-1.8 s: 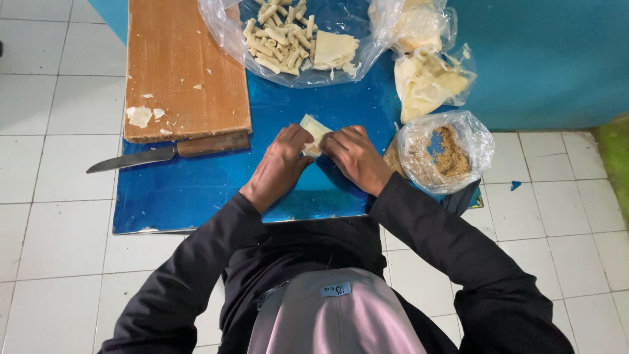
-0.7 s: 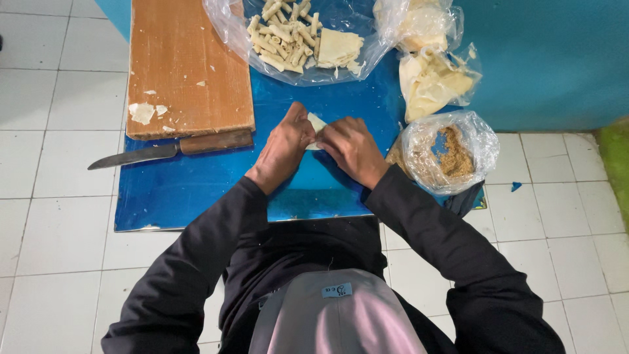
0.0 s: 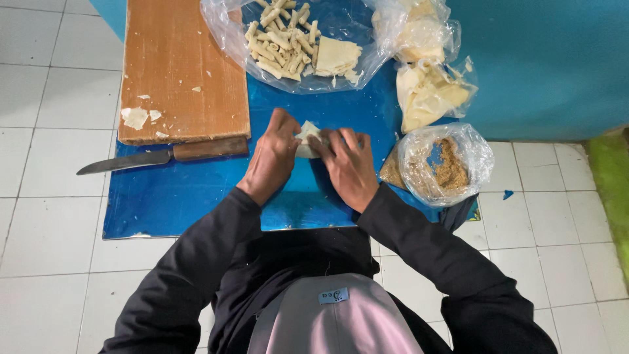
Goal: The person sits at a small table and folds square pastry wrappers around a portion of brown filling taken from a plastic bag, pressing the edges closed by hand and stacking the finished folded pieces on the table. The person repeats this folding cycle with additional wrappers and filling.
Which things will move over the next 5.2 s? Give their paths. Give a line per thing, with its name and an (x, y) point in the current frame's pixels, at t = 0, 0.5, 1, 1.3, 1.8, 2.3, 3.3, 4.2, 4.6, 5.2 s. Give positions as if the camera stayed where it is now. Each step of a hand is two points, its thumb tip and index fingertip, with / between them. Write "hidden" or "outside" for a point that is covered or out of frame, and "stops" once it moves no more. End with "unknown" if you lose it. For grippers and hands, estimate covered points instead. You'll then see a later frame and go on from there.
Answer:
square pastry wrapper: (307, 150) (307, 150) (307, 150) (307, 150) (307, 150) (312, 138) (325, 140) (318, 140) (318, 134) (313, 132)
left hand: (295, 141)/(297, 132) (297, 151)/(289, 138) (299, 150)/(296, 141) (301, 151)/(300, 135) (294, 150)/(295, 131) (308, 147)/(301, 127) (302, 142)/(309, 136) (307, 133)/(307, 135) (311, 146)/(307, 141) (309, 140)/(304, 136)
right hand: (323, 155)/(311, 138) (314, 128)/(299, 113) (387, 47)/(381, 36) (453, 158)/(442, 150) (436, 156)/(431, 152) (313, 145)/(310, 141) (345, 160)/(337, 141) (320, 139)/(319, 136) (315, 145)/(317, 139) (315, 139)/(315, 135)

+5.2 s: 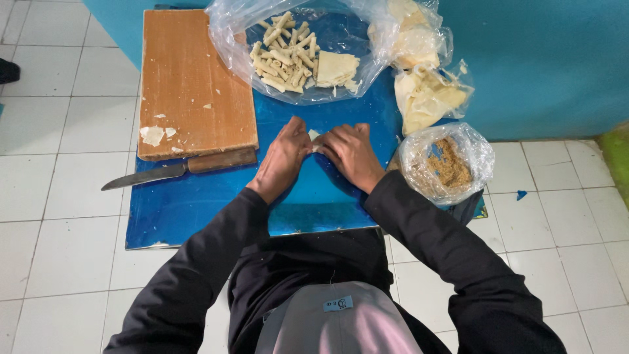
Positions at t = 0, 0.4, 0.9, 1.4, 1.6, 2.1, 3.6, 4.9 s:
square pastry wrapper: (313, 140) (314, 139) (313, 138) (309, 129) (311, 129) (327, 130) hidden hidden
pale pastry wrapper sheets: hidden hidden hidden hidden hidden hidden (365, 32) (294, 165)
left hand: (313, 151)/(309, 146) (311, 153)/(308, 145) (307, 143)/(306, 139) (287, 173)/(288, 144) (288, 176)/(289, 149) (285, 179)/(288, 156) (352, 79)/(350, 63) (299, 173)/(298, 164)
right hand: (319, 149)/(319, 145) (319, 149)/(318, 142) (328, 149)/(318, 138) (333, 130)/(309, 112) (321, 127)/(310, 120) (325, 121)/(323, 121) (366, 3)/(374, 10) (313, 164)/(306, 167)

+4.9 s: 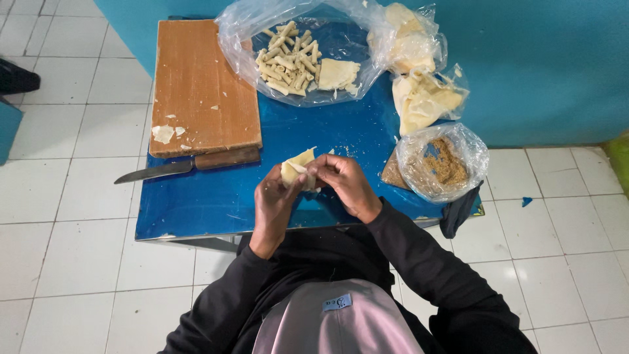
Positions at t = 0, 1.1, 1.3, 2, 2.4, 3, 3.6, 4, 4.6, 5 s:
pale pastry wrapper sheets: (298, 168) (299, 159) (302, 162) (307, 171) (272, 172) (272, 170) (303, 175) (267, 174) (286, 172) (300, 180)
square pastry wrapper: hidden hidden hidden hidden (346, 128) (315, 155) (317, 148) stops
left hand: (302, 175)/(301, 167) (288, 169)/(305, 163) (293, 169)/(307, 162) (302, 173)/(306, 173) (261, 169)/(265, 165) (259, 168)/(262, 166) (286, 175)/(287, 180) (245, 172)/(252, 173) (274, 174)/(276, 176) (289, 179)/(294, 182)
right hand: (316, 167)/(309, 170) (304, 177)/(305, 164) (314, 167)/(313, 163) (328, 168)/(325, 170) (355, 126)/(353, 125) (318, 172)/(316, 163) (325, 160)/(326, 159) (331, 155)/(331, 151) (316, 186)/(314, 169) (307, 183)/(305, 182)

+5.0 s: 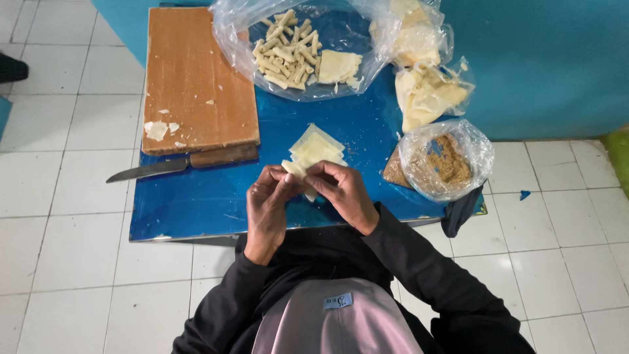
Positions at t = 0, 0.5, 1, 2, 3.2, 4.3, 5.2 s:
pale pastry wrapper sheets: (299, 175) (302, 178) (306, 179) (266, 176) (318, 180) (325, 179) (325, 179)
left hand: (287, 174)/(292, 178) (299, 181)/(295, 177) (300, 183)/(296, 183) (255, 178)/(237, 173) (307, 190)/(301, 164) (319, 208)/(317, 183) (327, 212)/(325, 182)
right hand: (306, 178)/(304, 177) (313, 177)/(308, 179) (315, 177)/(313, 176) (318, 185)/(315, 176) (329, 170)/(332, 167) (458, 88)/(435, 80) (357, 167)/(330, 149)

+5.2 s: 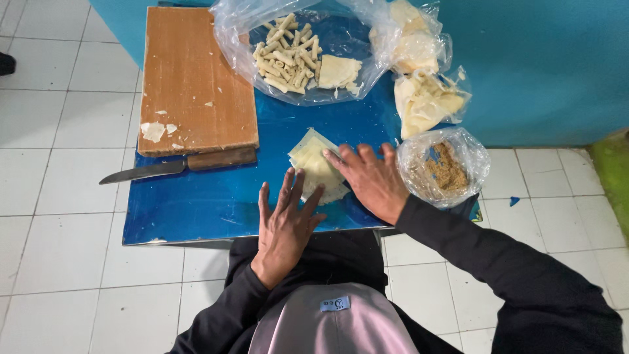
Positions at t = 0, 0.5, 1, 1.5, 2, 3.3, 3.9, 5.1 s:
left hand: (323, 217)/(322, 186) (319, 214)/(306, 172) (323, 214)/(306, 173) (323, 213)/(306, 175) (321, 209)/(304, 173) (299, 197)/(291, 193) (317, 207)/(312, 184) (304, 196)/(316, 181)
right hand: (354, 172)/(328, 153) (356, 170)/(314, 161) (354, 153)/(310, 142) (348, 152)/(306, 143) (351, 152)/(312, 137) (420, 160)/(422, 156) (335, 196)/(322, 190) (349, 190)/(339, 182)

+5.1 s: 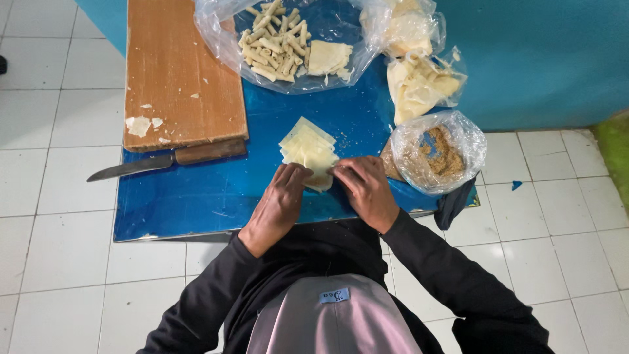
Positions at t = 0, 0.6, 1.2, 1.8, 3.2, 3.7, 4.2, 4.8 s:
pale pastry wrapper sheets: (319, 177) (315, 177) (315, 175) (312, 173) (312, 172) (311, 170) (312, 152) (324, 118)
left hand: (299, 187)/(310, 171) (306, 185)/(311, 176) (308, 174)/(309, 172) (309, 174)/(307, 170) (304, 173)/(304, 171) (299, 171)/(304, 166) (300, 199)/(303, 175) (304, 196)/(304, 177)
right hand: (346, 179)/(334, 171) (328, 179)/(325, 175) (322, 179)/(321, 173) (319, 172)/(321, 168) (317, 174)/(319, 167) (325, 174)/(318, 164) (338, 156)/(312, 137) (330, 119)/(326, 108)

